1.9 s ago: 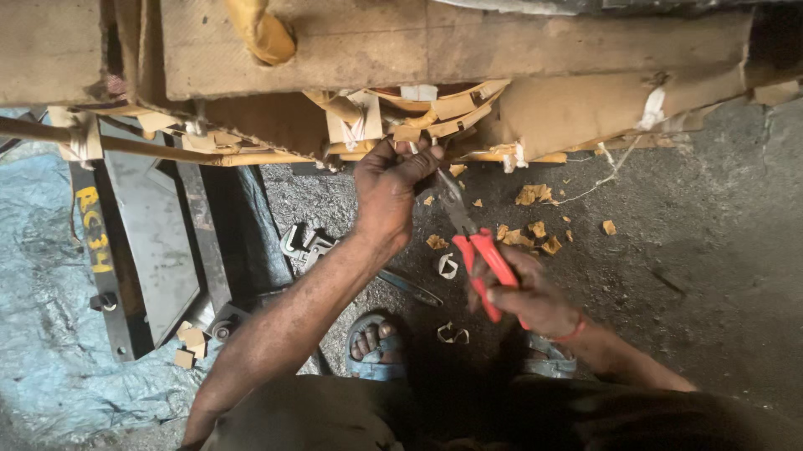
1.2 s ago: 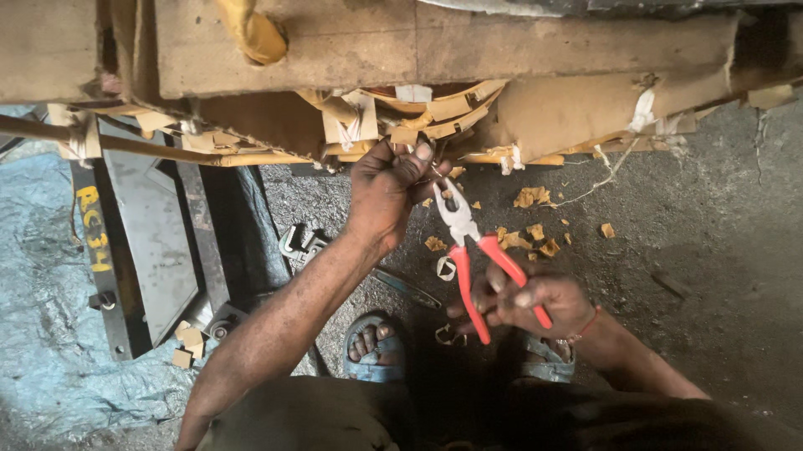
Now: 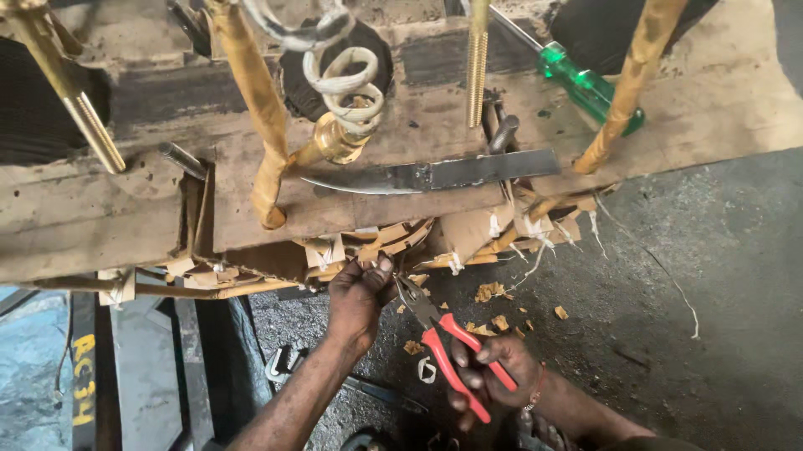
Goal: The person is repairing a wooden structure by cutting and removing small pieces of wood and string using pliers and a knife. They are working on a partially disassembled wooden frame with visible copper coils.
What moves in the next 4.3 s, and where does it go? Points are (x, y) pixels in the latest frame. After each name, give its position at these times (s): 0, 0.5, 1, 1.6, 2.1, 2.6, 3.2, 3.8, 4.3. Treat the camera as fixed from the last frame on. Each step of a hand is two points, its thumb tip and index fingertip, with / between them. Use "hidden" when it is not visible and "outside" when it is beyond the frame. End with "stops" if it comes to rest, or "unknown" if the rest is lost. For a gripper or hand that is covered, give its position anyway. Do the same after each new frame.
red-handled pliers: (443, 332) (452, 317) (430, 349) (440, 333) (441, 326) (440, 335) (443, 328) (443, 341) (440, 331)
right hand: (485, 353)/(465, 360) (480, 360)/(471, 338) (481, 391)/(460, 381) (495, 359)/(475, 362) (470, 373)/(463, 362) (488, 384)/(454, 355) (485, 365)/(469, 367) (491, 390)/(466, 372) (488, 365)/(473, 367)

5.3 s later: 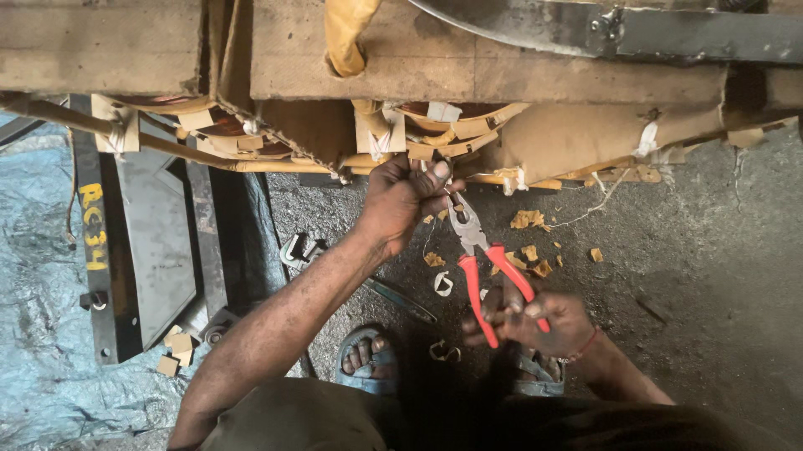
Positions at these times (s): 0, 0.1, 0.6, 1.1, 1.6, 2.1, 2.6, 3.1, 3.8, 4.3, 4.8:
red-handled pliers: (483, 258) (482, 257) (503, 241) (484, 256) (487, 254) (494, 251) (488, 258) (504, 241) (483, 257) (495, 242) (482, 308)
left hand: (441, 168)/(443, 162) (443, 168)/(446, 164) (441, 169)/(443, 171) (440, 169)/(443, 168) (442, 167)/(442, 166) (441, 169)/(443, 168) (443, 170)/(444, 168) (441, 170)/(442, 172) (441, 171)/(442, 171) (441, 172)/(441, 172) (434, 177)/(433, 190)
right hand: (531, 313)/(514, 308) (536, 307)/(519, 305) (525, 290)/(524, 279) (531, 315)/(515, 306) (522, 304)/(514, 300) (517, 302)/(504, 284) (535, 301)/(524, 304) (527, 292)/(522, 274) (533, 308)/(521, 307) (518, 291)/(517, 280) (519, 347)/(504, 327)

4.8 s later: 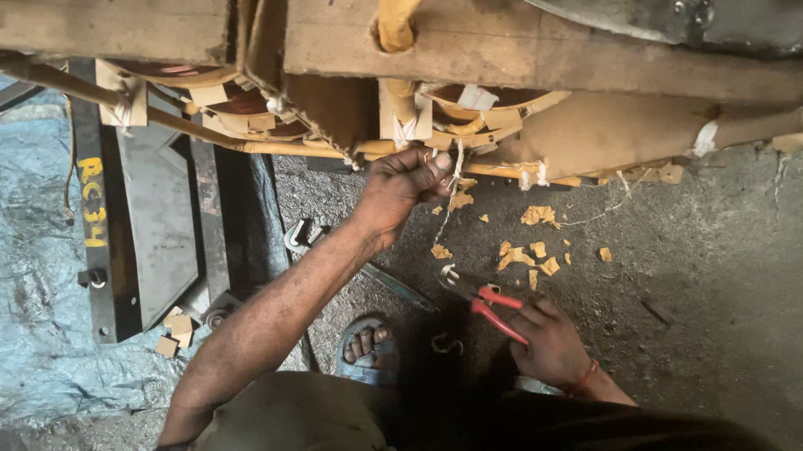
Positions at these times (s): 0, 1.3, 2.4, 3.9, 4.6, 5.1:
red-handled pliers: (484, 301) (491, 232) (484, 340) stops
curved steel knife: (703, 25) (703, 25) (703, 25) hidden (509, 219) (442, 174)
paper-wrapped wire lead: (439, 154) (428, 153) (449, 159) (495, 132) (483, 123) (485, 126)
left hand: (445, 164)/(443, 177) (436, 163)/(439, 174) (441, 189)/(429, 188) (467, 157)/(483, 134) (459, 145)/(479, 121) (475, 143)/(495, 128)
right hand: (517, 340)/(503, 320) (495, 273)/(505, 285) (513, 359)/(483, 340) (704, 216)/(692, 182) (565, 215)/(543, 204) (555, 184)/(478, 161)

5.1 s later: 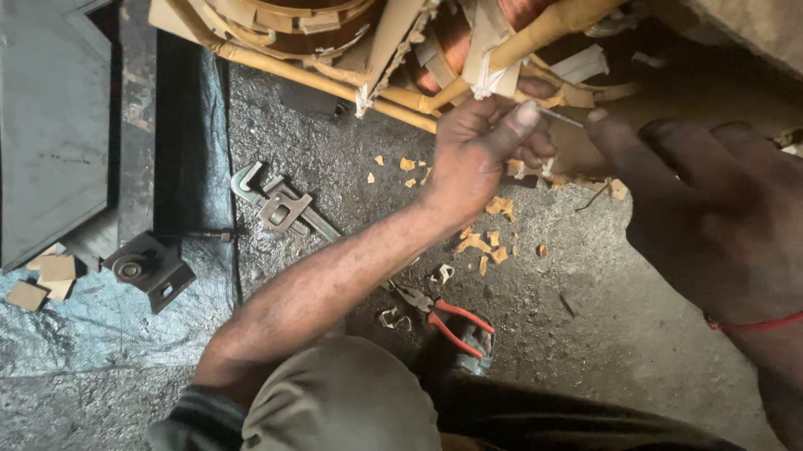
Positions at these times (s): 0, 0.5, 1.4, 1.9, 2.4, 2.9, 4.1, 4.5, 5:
curved steel knife: (587, 127) (581, 117) (568, 107) (575, 115) (578, 119) (570, 117) (578, 121) (559, 114) (565, 129)
right hand: (651, 166)/(605, 125) (647, 165)/(594, 115) (629, 158)/(574, 97) (634, 170)/(577, 108) (622, 158)/(568, 96) (629, 158)/(583, 96) (620, 154)/(562, 91) (619, 149)/(566, 101) (607, 152)/(565, 120)

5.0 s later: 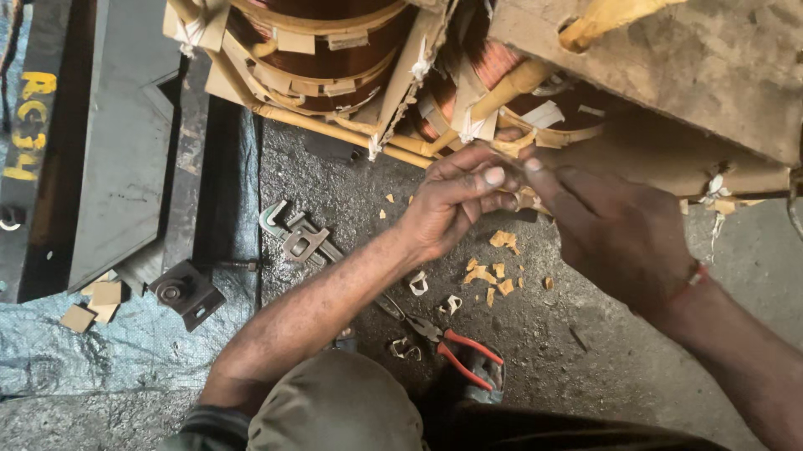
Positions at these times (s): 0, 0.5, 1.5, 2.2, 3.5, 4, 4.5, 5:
curved steel knife: (529, 173) (555, 166) (549, 171) (554, 178) (557, 166) (519, 142) (532, 149) (574, 173)
left hand: (496, 172)/(510, 159) (503, 158)/(511, 153) (497, 149)/(502, 149) (493, 146)/(494, 151) (504, 161)/(502, 167) (483, 184)/(509, 165) (483, 177)/(504, 159) (488, 147)/(499, 160)
right hand: (566, 190)/(527, 165) (596, 198)/(563, 160) (535, 181)/(541, 126) (527, 185)/(534, 125) (530, 167)/(543, 121) (507, 149)/(517, 136) (519, 158)/(533, 146) (546, 171)/(542, 161)

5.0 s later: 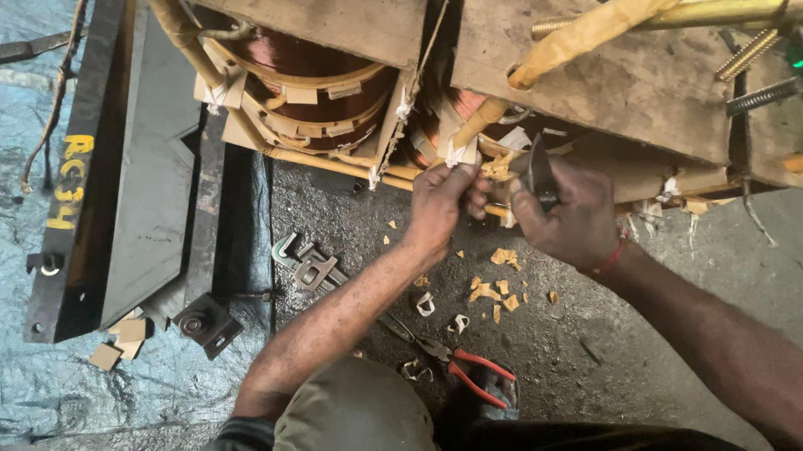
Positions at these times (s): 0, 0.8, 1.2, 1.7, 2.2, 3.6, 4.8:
curved steel knife: (543, 184) (510, 200) (507, 209) (546, 191) (539, 192) (588, 174) (541, 208)
left hand: (470, 168)/(481, 179) (470, 170)/(481, 179) (483, 176)/(486, 184) (503, 214)/(506, 218) (478, 182)/(482, 175) (475, 175)/(481, 170) (475, 183)/(476, 172)
right hand: (519, 185)/(514, 176) (501, 200)/(502, 192) (491, 212)/(487, 193) (515, 189)/(510, 183) (511, 194)/(510, 170) (541, 166)/(550, 168) (514, 215)/(506, 192)

